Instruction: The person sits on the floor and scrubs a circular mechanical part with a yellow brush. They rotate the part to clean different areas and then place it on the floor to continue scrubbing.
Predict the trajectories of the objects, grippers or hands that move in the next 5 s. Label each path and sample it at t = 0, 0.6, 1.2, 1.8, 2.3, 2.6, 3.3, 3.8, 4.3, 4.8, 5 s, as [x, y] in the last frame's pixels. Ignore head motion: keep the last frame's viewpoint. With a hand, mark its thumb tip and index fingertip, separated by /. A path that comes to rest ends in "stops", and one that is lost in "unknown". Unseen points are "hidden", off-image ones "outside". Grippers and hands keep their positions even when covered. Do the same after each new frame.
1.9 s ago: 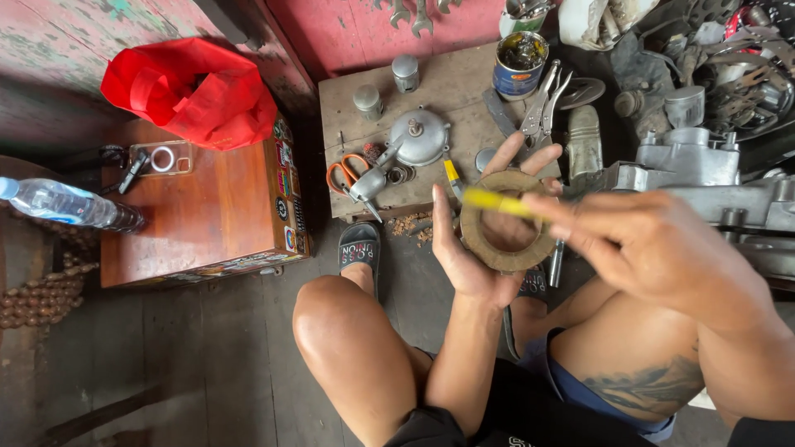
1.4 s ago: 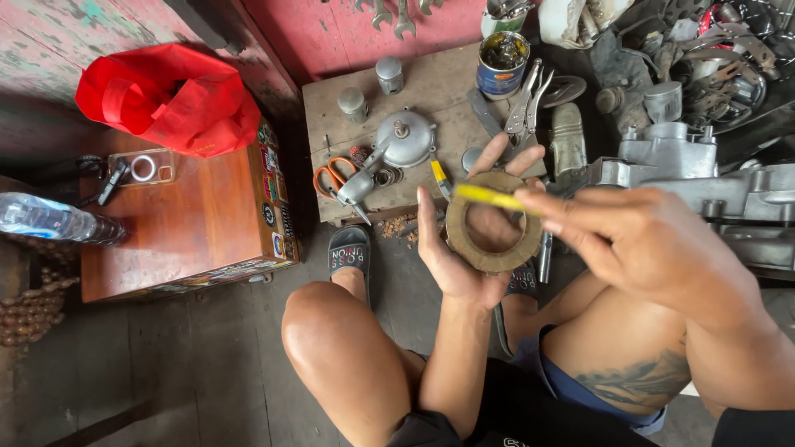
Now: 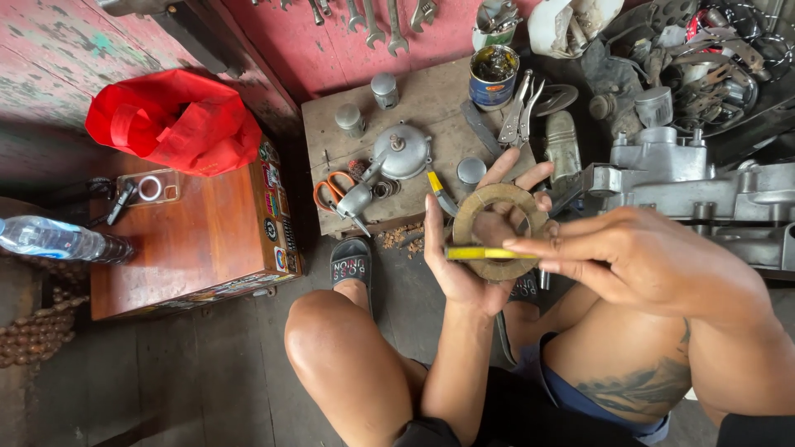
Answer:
yellow brush: [504, 253] [510, 227] [518, 211] [507, 254] [509, 250] [506, 236] [514, 218] [513, 212] [513, 222] [518, 213] [516, 211]
right hand: [553, 258]/[508, 231] [558, 242]/[515, 218] [559, 243]/[516, 220] [558, 259]/[511, 234] [557, 258]/[512, 229] [553, 257]/[508, 227] [559, 247]/[515, 218] [554, 246]/[514, 209] [554, 251]/[511, 219] [556, 246]/[516, 214] [561, 236]/[521, 206]

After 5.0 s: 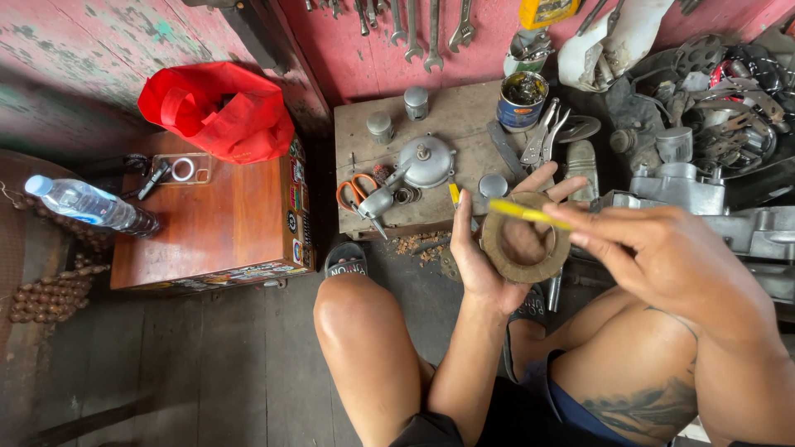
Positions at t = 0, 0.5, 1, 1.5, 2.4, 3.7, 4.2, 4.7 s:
yellow brush: [542, 217] [538, 228] [536, 236] [532, 241] [545, 210] [544, 214] [543, 217] [534, 231]
right hand: [583, 244]/[546, 213] [579, 251]/[543, 215] [575, 257]/[539, 223] [574, 260]/[536, 227] [577, 246]/[542, 211] [576, 250]/[540, 215] [578, 249]/[541, 214] [574, 255]/[537, 218]

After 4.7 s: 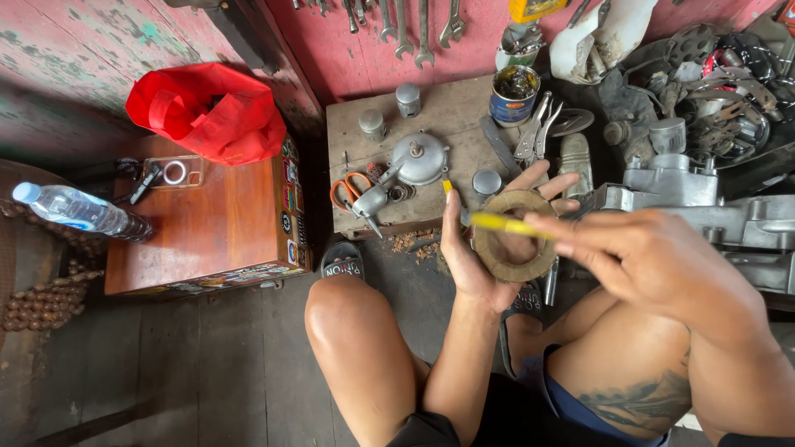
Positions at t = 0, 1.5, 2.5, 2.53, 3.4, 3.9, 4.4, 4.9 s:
tan ring-shaped clutch plate: [515, 236] [516, 235] [479, 232] [472, 231] [485, 240] [503, 241] [465, 236] [496, 240]
yellow brush: [525, 228] [522, 243] [516, 260] [520, 262] [516, 263] [512, 266] [503, 265] [511, 261]
left hand: [454, 190]/[547, 165] [452, 191]/[546, 166] [406, 231]/[455, 172] [401, 232]/[448, 173] [419, 240]/[461, 181] [430, 228]/[476, 174] [403, 231]/[440, 172] [424, 227]/[468, 170]
right hand: [566, 251]/[529, 215] [569, 262]/[525, 235] [559, 278]/[517, 258] [562, 280]/[520, 261] [560, 283]/[518, 259] [555, 288]/[513, 259] [546, 284]/[507, 260] [551, 283]/[513, 256]

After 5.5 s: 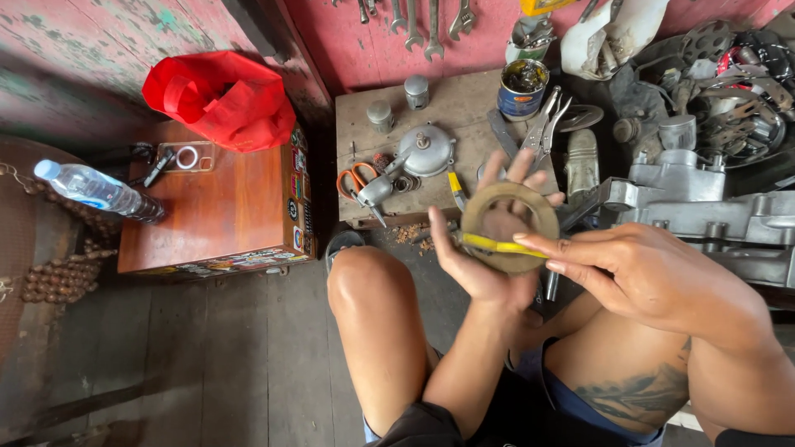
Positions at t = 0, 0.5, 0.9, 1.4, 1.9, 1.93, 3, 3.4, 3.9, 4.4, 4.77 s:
yellow brush: [515, 248] [520, 237] [530, 196] [527, 204] [515, 215] [525, 202] [529, 191] [508, 225] [510, 227] [519, 215] [515, 223]
left hand: [428, 209]/[495, 154] [436, 190]/[510, 149] [449, 187]/[524, 147] [448, 188]/[524, 145] [437, 190]/[510, 141] [436, 191]/[510, 141] [455, 184]/[537, 147] stops
right hand: [555, 272]/[514, 241] [559, 254]/[519, 224] [563, 230]/[532, 194] [562, 231]/[532, 191] [555, 237]/[521, 199] [560, 230]/[527, 192] [563, 224]/[533, 184] [550, 246]/[517, 205] [553, 251]/[517, 211] stops

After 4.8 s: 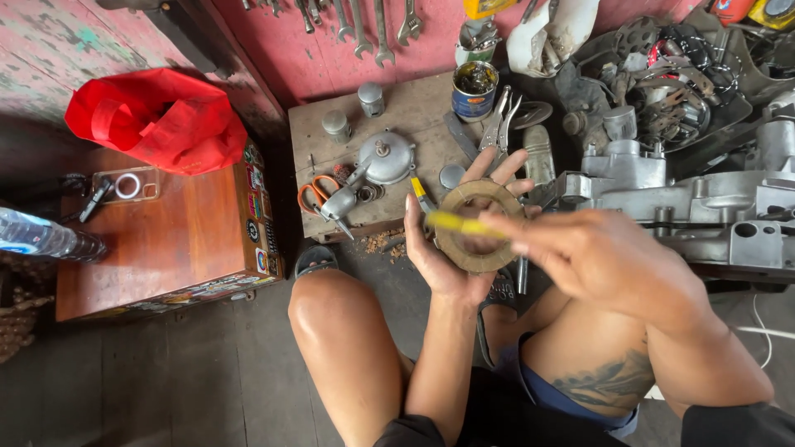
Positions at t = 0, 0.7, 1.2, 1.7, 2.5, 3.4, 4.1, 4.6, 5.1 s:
tan ring-shaped clutch plate: [479, 225] [478, 221] [459, 222] [408, 227] [403, 230] [419, 229] [450, 228] stops
yellow brush: [482, 228] [493, 228] [456, 225] [405, 238] [388, 235] [449, 259] [474, 258] [475, 224] [483, 212]
left hand: [413, 196]/[494, 152] [409, 188]/[493, 148] [387, 194]/[468, 151] [350, 202]/[417, 154] [345, 208]/[406, 158] [342, 226]/[403, 164] [377, 220]/[431, 166] [407, 223]/[428, 165] [402, 222]/[418, 165]
right hand: [524, 248]/[484, 218] [537, 239]/[491, 212] [529, 245]/[463, 212] [468, 252]/[413, 229] [453, 245]/[396, 232] [498, 270]/[448, 249] [518, 272]/[478, 245] [508, 237]/[482, 207] [514, 230]/[486, 204]

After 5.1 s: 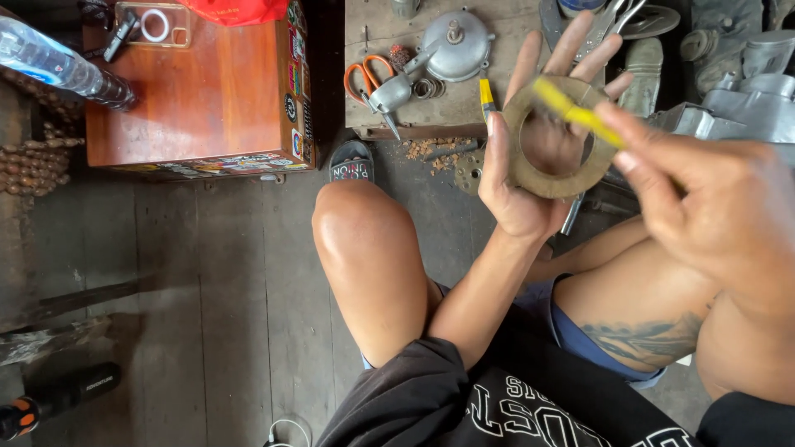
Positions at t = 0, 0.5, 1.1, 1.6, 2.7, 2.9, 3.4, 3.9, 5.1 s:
tan ring-shaped clutch plate: [560, 137] [551, 127] [492, 109] [462, 140] [534, 125] [553, 112] [504, 133] [435, 136] [450, 132]
yellow brush: [595, 123] [701, 84] hidden hidden [591, 88] [614, 86] [514, 112] [485, 130] [483, 170]
left hand: [495, 115]/[535, 37] [483, 105]/[537, 31] [417, 84]/[496, 54] [411, 115]/[470, 81] [473, 110]/[474, 88] [477, 113]/[477, 90] [496, 121]/[503, 109] [412, 142]/[426, 137] [431, 134]/[437, 137]
right hand: [629, 154]/[604, 113] [698, 116]/[726, 43] [632, 36]/[638, 62] [531, 70]/[540, 84] [577, 102]/[579, 120] [601, 89]/[595, 96] [493, 119]/[501, 118] [482, 145]/[485, 156] [488, 183]/[501, 174]

